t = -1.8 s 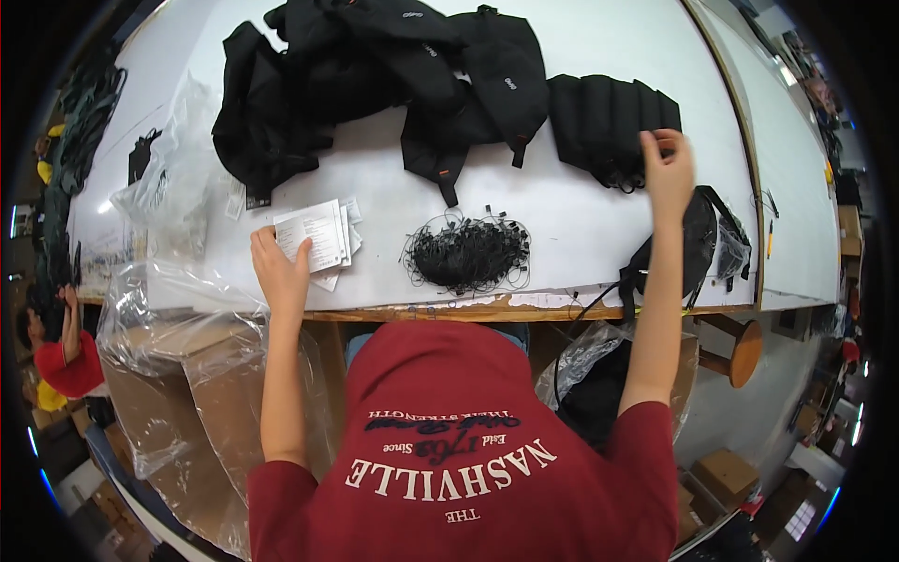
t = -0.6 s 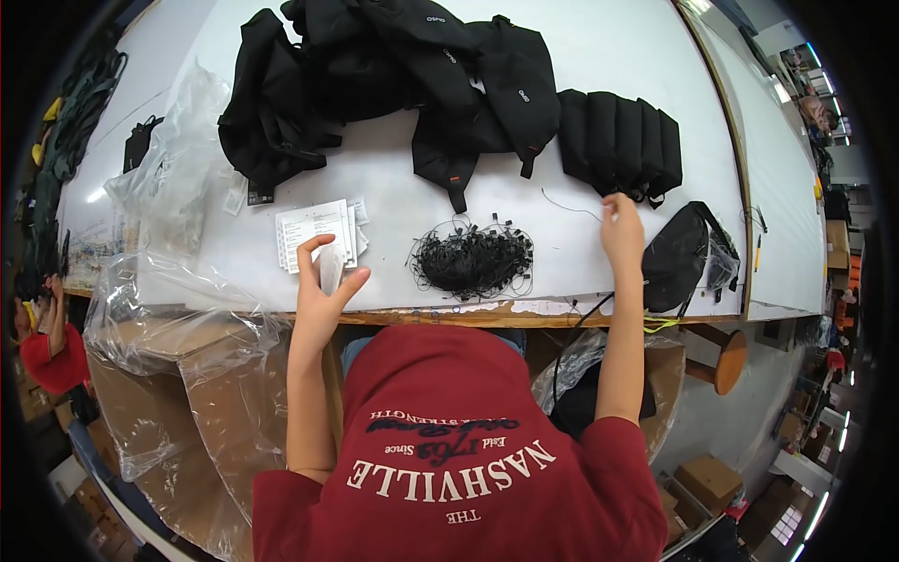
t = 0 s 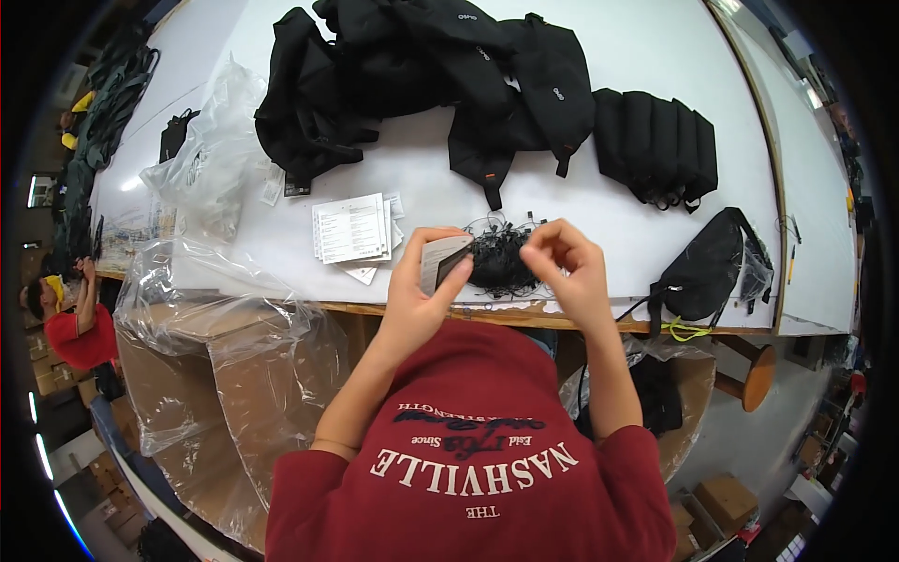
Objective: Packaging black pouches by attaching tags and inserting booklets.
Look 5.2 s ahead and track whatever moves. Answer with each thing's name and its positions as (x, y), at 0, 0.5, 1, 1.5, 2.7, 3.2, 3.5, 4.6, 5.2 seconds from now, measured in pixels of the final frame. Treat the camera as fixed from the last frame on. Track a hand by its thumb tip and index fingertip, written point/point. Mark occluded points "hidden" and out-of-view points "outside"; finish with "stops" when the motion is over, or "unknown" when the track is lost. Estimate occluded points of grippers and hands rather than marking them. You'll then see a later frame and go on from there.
black zip pouch with orange tab: (480, 148) (480, 148) (480, 148) (480, 148) (468, 205) (460, 210) (458, 212) (450, 262) (428, 249)
black and white printed hang tag: (444, 263) (464, 285) (456, 311) (509, 260) hidden (490, 263) (485, 263) hidden (495, 363)
thin black tag string: (531, 250) (490, 269) (475, 292) (523, 269) hidden (497, 268) (490, 278) hidden hidden
left hand: (466, 265)/(458, 240) (467, 280)/(466, 269) (466, 287)/(467, 284) (497, 208)/(479, 204) (470, 266)/(470, 259) (472, 279)/(471, 276) (477, 287)/(474, 286) (511, 375)/(513, 368) (479, 337)/(486, 321)
right hand: (526, 247)/(532, 249) (493, 274)/(498, 267) (483, 297)/(489, 289) (528, 263)/(522, 271) (485, 277)/(486, 267) (515, 271)/(515, 259) (498, 280)/(501, 265) (497, 256)/(480, 260) (471, 299)/(465, 276)

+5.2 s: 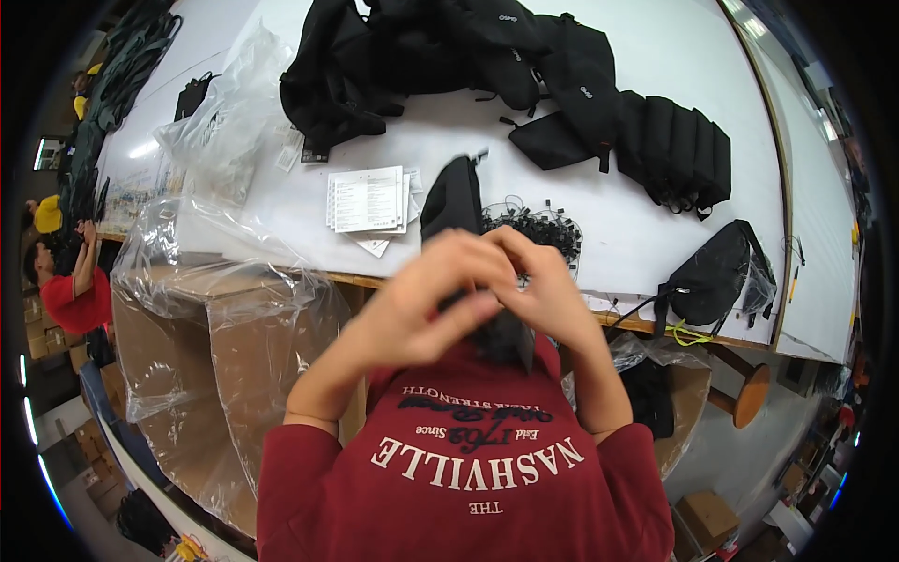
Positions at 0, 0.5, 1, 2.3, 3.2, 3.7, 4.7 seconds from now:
black zip pouch with orange tab: (452, 218) (482, 253) (468, 270) (449, 292) (471, 368) (468, 373) (466, 320)
black and white printed hang tag: (508, 341) hidden hidden hidden (584, 243) (558, 268) hidden
left hand: (498, 310)/(507, 294) (448, 282)/(460, 268) (453, 300)/(470, 282) (431, 295)/(434, 294) (448, 392)/(440, 367) (448, 405)/(436, 382) (444, 198)/(438, 176)
right hand: (488, 276)/(483, 253) (540, 274)/(532, 260) (525, 315)/(511, 303) (500, 348)/(500, 305) (579, 233)/(562, 234) (575, 250)/(549, 258) (501, 350)/(527, 341)

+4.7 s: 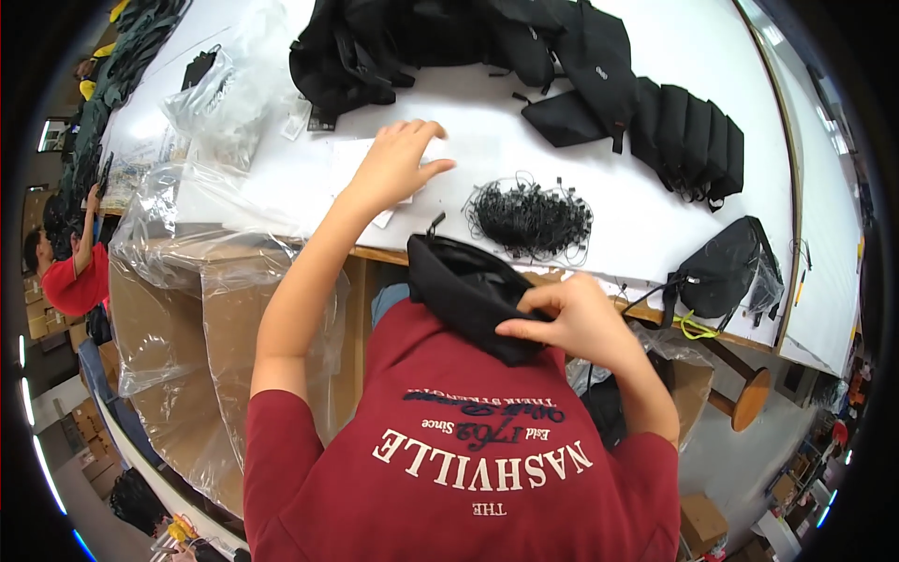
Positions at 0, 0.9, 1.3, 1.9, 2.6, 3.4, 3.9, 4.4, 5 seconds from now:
black zip pouch with orange tab: (471, 295) (489, 184) (445, 178) (511, 234) (495, 251) (483, 246) (464, 221) (451, 217) (445, 220)
left hand: (453, 170)/(448, 148) (436, 205)/(409, 143) (453, 194)/(453, 172) (518, 260)/(521, 222) (509, 168)/(525, 165) (513, 167)/(525, 161) (471, 133)/(486, 137) (458, 135)/(475, 141) (457, 139)/(468, 136)
right hand: (506, 326)/(533, 319) (528, 254)/(538, 236) (554, 217)/(531, 205) (569, 180)/(576, 166) (541, 219)/(544, 214) (528, 226)/(530, 222) (477, 293)/(479, 287) (471, 281)/(475, 276) (471, 286)/(474, 281)

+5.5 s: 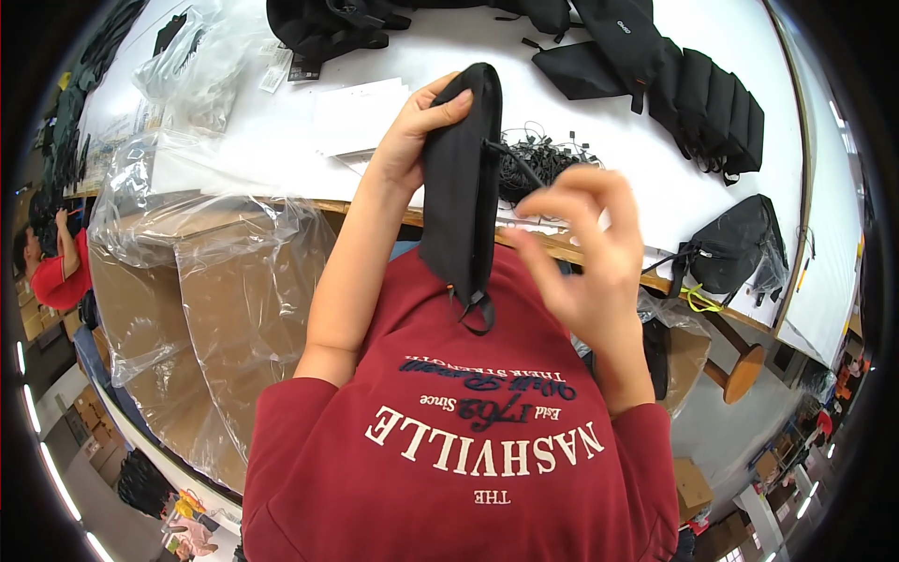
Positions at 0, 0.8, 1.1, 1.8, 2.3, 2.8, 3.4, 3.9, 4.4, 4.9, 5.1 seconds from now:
black zip pouch with orange tab: (462, 185) (445, 163) (477, 194) (442, 167) (483, 169) (503, 167) (502, 239) (486, 281) (798, 130) (748, 144) (767, 150)
left hand: (467, 88)/(481, 98) (414, 69)/(435, 65) (474, 101)/(483, 93) (416, 66)/(441, 73) (421, 105)/(446, 107) (416, 165)/(412, 126) (425, 251)/(436, 235) (422, 250)/(409, 246) (328, 150)/(310, 124) (347, 133)/(304, 115) (346, 121)/(305, 106)
right hand: (518, 227)/(530, 208) (529, 259)/(548, 253) (523, 176)/(536, 144) (498, 272)/(499, 264) (529, 248)/(503, 193) (561, 230)/(560, 179) (573, 282)/(573, 264) (533, 278)/(537, 262) (798, 166)/(795, 177) (752, 158)/(757, 167) (728, 150)/(736, 150)

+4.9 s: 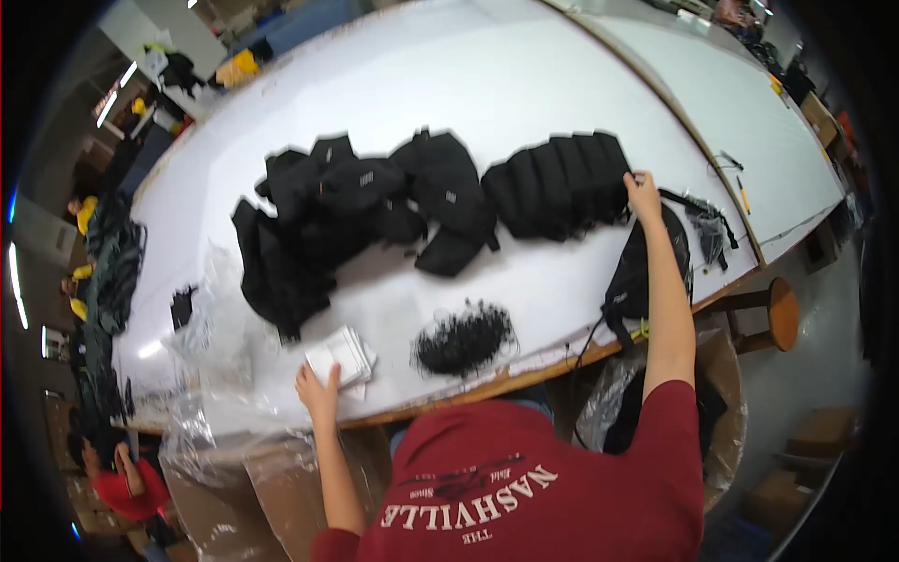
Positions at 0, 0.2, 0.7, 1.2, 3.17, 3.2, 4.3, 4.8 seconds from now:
black and white printed hang tag: (330, 358) (332, 351) (332, 372) (367, 373) (408, 361) (408, 356) hidden hidden
left hand: (337, 367)/(304, 362) (331, 360)/(300, 357) (330, 376)/(319, 369) (375, 373)/(358, 372) (400, 344)/(397, 343) (388, 331)/(382, 328) (400, 339)/(401, 320) (398, 370)/(396, 359)
right hand: (624, 174)/(637, 174) (586, 201)/(594, 193) (441, 331)/(442, 325) (414, 349)/(416, 343) (423, 366)/(420, 365) (422, 361)/(421, 361) (420, 337)/(422, 334) (412, 367)/(412, 363)

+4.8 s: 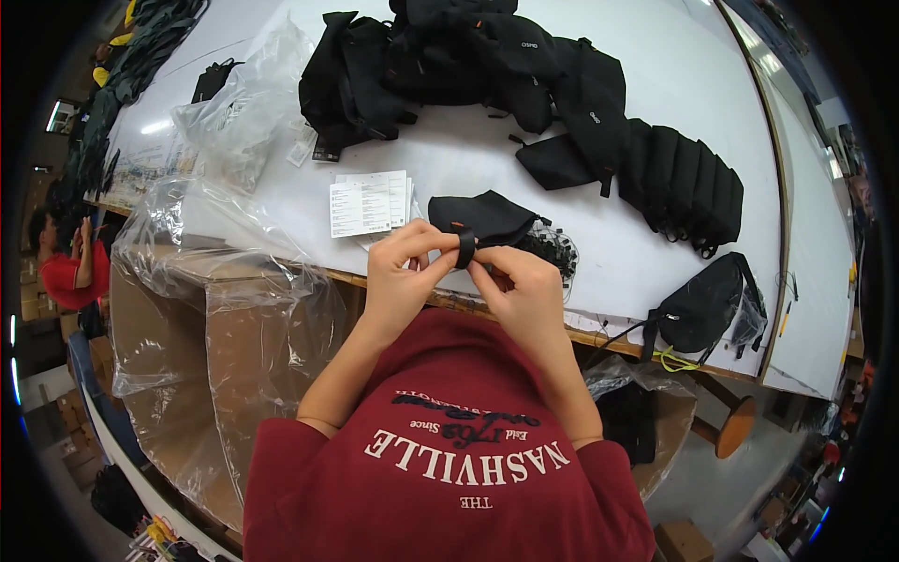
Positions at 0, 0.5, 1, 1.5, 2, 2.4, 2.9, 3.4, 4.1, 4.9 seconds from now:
black zip pouch with orange tab: (482, 221) (476, 225) (477, 225) (477, 227) (476, 246) (482, 274) (482, 279) (481, 286) (456, 325) (441, 341)
black and white printed hang tag: hidden (478, 268) (474, 286) (471, 304) (514, 348) (492, 376) (526, 383) (532, 385) (536, 368) (608, 254)
thin black tag string: hidden (487, 240) (496, 267) (496, 287) hidden hidden hidden hidden (529, 328) (554, 297)
left hand: (455, 255)/(460, 241) (416, 235)/(417, 228) (482, 273)/(477, 273) (488, 286)/(481, 279) (482, 374)/(478, 359) (448, 264)/(471, 248) (451, 292)/(464, 277) (451, 295)/(473, 280) (434, 348)/(442, 331) (421, 350)/(428, 337)
right hand: (476, 261)/(477, 256) (541, 242)/(538, 228) (511, 263)/(511, 258) (498, 281)/(500, 279) (499, 269)/(480, 280) (504, 265)/(513, 274) (505, 282)/(518, 276) (499, 283)/(512, 282) (532, 284)/(502, 273) (632, 246)/(608, 245)

